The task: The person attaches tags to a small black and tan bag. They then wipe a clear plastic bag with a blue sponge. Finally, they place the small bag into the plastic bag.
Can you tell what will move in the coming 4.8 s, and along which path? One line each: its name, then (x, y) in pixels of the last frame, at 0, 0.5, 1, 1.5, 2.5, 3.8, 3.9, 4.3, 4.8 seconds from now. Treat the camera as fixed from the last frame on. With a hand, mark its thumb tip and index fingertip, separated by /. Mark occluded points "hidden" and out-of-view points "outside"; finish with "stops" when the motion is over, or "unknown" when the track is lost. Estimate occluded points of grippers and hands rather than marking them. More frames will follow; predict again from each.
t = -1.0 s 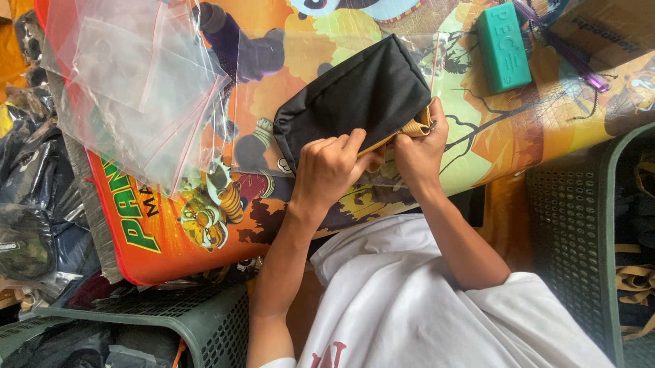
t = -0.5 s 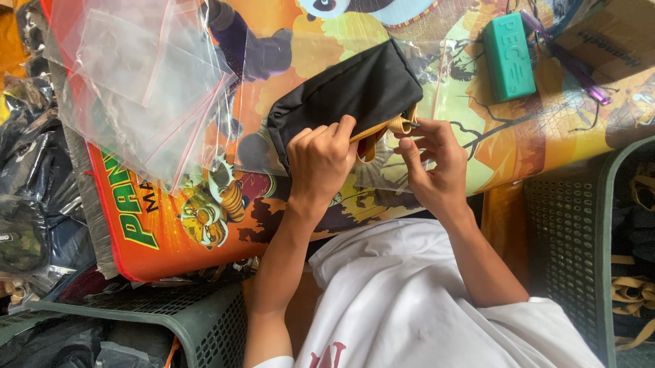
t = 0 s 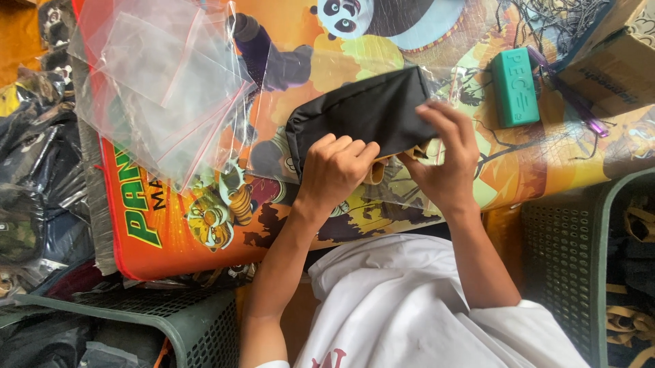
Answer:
small black and tan zip bag: (358, 121) (356, 115) (354, 117) (348, 111) (345, 114) (361, 122) (358, 121) (361, 117) (371, 122)
left hand: (374, 149)/(369, 152) (358, 162)/(355, 146) (345, 142)/(346, 148) (356, 139)/(358, 140) (362, 135)/(366, 125) (358, 114)/(359, 114) (355, 112)/(355, 115) (369, 128)/(393, 94) (392, 148)/(416, 128)
right hand: (397, 140)/(417, 116) (421, 136)/(409, 115) (391, 154)/(395, 125) (397, 141)/(397, 105) (393, 130)/(420, 117) (392, 158)/(414, 99) (389, 161)/(413, 104) (399, 157)/(433, 139) (410, 140)/(434, 146)

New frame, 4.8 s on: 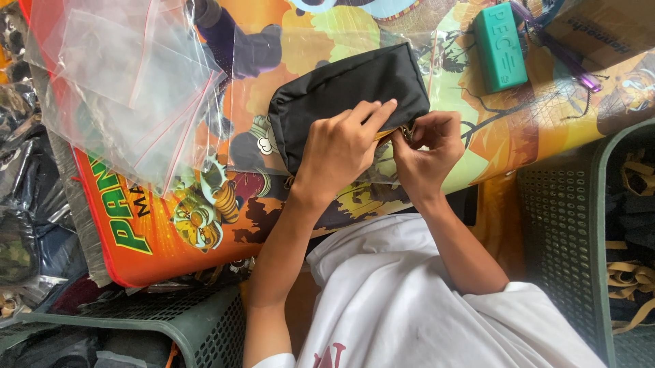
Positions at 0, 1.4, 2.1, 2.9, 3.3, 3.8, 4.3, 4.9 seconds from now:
small black and tan zip bag: (348, 102) (327, 101) (347, 102) (335, 105) (347, 95) (350, 97) (351, 108) (350, 108)
left hand: (372, 128)/(395, 104) (351, 116)/(362, 104) (355, 138)/(359, 112) (349, 115)/(351, 98) (370, 122)/(378, 112) (329, 169)/(314, 138) (315, 170)/(315, 157) (321, 168)/(325, 160)
right hand: (392, 118)/(416, 121) (375, 127)/(385, 101) (394, 124)/(405, 118) (363, 153)/(363, 129) (352, 139)/(344, 113) (355, 151)/(362, 141) (332, 172)/(347, 174) (328, 169)/(334, 156)

